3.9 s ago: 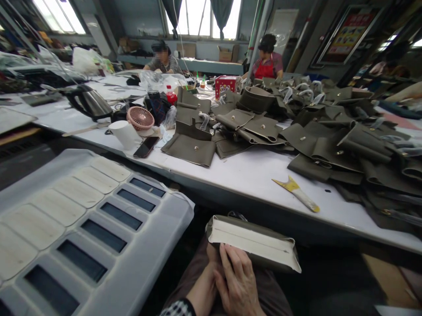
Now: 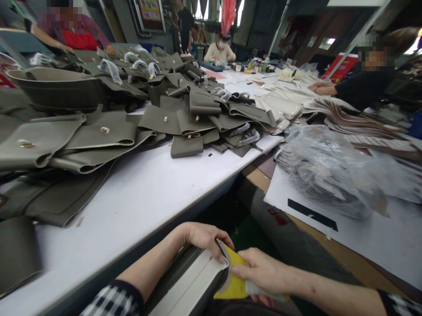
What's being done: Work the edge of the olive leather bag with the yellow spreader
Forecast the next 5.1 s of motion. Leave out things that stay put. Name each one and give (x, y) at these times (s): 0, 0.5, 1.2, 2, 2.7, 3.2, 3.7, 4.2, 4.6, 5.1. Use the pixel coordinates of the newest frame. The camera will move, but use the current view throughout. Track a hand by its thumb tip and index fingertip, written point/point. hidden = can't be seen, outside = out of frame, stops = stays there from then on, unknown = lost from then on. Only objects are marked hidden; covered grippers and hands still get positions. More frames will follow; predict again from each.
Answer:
olive leather bag with white base: (191, 283) (192, 280) (191, 280) (174, 299) (195, 291) (200, 284) (193, 293) (192, 299) (192, 294) (191, 294)
yellow spreader: (240, 276) (240, 279) (237, 280) (207, 284) (228, 249) (210, 235) (214, 232) (227, 224) (223, 229) (221, 229)
left hand: (223, 271)/(234, 252) (223, 271)/(234, 250) (222, 267)/(233, 244) (219, 228)/(220, 222) (211, 244)/(218, 242) (209, 246)/(217, 245) (208, 247)/(210, 264) (211, 249)/(208, 264) (210, 250)/(198, 224) (209, 249)/(211, 245)
right hand: (235, 270)/(236, 276) (231, 269)/(231, 276) (226, 268)/(229, 277) (208, 264)/(200, 300) (218, 234)/(209, 250) (209, 241)/(205, 256) (205, 236)/(208, 240) (219, 231)/(225, 235) (208, 229)/(219, 223) (205, 232)/(216, 222)

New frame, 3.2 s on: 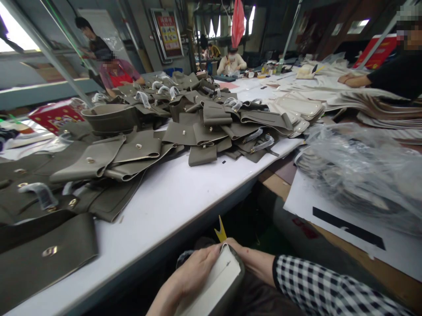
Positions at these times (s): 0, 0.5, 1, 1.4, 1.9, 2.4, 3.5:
olive leather bag with white base: (214, 283) (209, 291) (207, 294) (207, 291) (205, 289) (206, 292) (198, 306)
yellow spreader: (224, 239) (229, 238) (241, 230) (236, 233) (234, 233) (237, 236) (248, 263)
left hand: (221, 247)/(230, 248) (220, 248)/(224, 265) (223, 251)/(222, 265) (222, 252)/(212, 228) (221, 250)/(224, 248) (221, 248)/(224, 251) (219, 245)/(224, 252)
right hand: (222, 244)/(219, 258) (220, 240)/(223, 244) (231, 235)/(239, 240) (221, 232)/(232, 227) (218, 235)/(229, 226) (219, 235)/(230, 229) (230, 245)/(246, 256)

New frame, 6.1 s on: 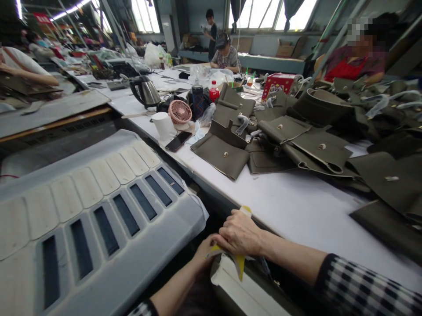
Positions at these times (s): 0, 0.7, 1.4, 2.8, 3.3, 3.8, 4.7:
olive leather bag with white base: (247, 294) (252, 303) outside hidden hidden outside outside
yellow spreader: (237, 246) (240, 251) (296, 283) hidden hidden (215, 297) outside
left hand: (220, 233)/(222, 231) (226, 264)/(223, 271) (231, 260)/(235, 252) unknown
right hand: (214, 238)/(227, 241) (218, 241)/(232, 246) (282, 245)/(280, 265) unknown

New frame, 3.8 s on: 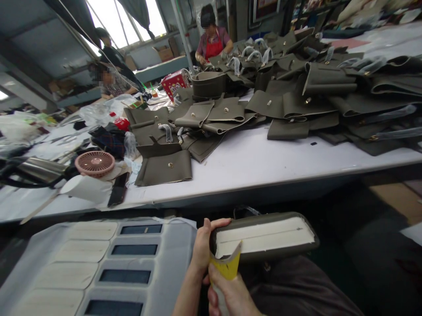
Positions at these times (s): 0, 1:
olive leather bag with white base: (264, 239) (275, 240)
yellow spreader: (224, 274) (240, 274)
left hand: (205, 219)/(225, 222) (237, 212)/(230, 225)
right hand: (214, 263)/(205, 283) (237, 257)/(221, 290)

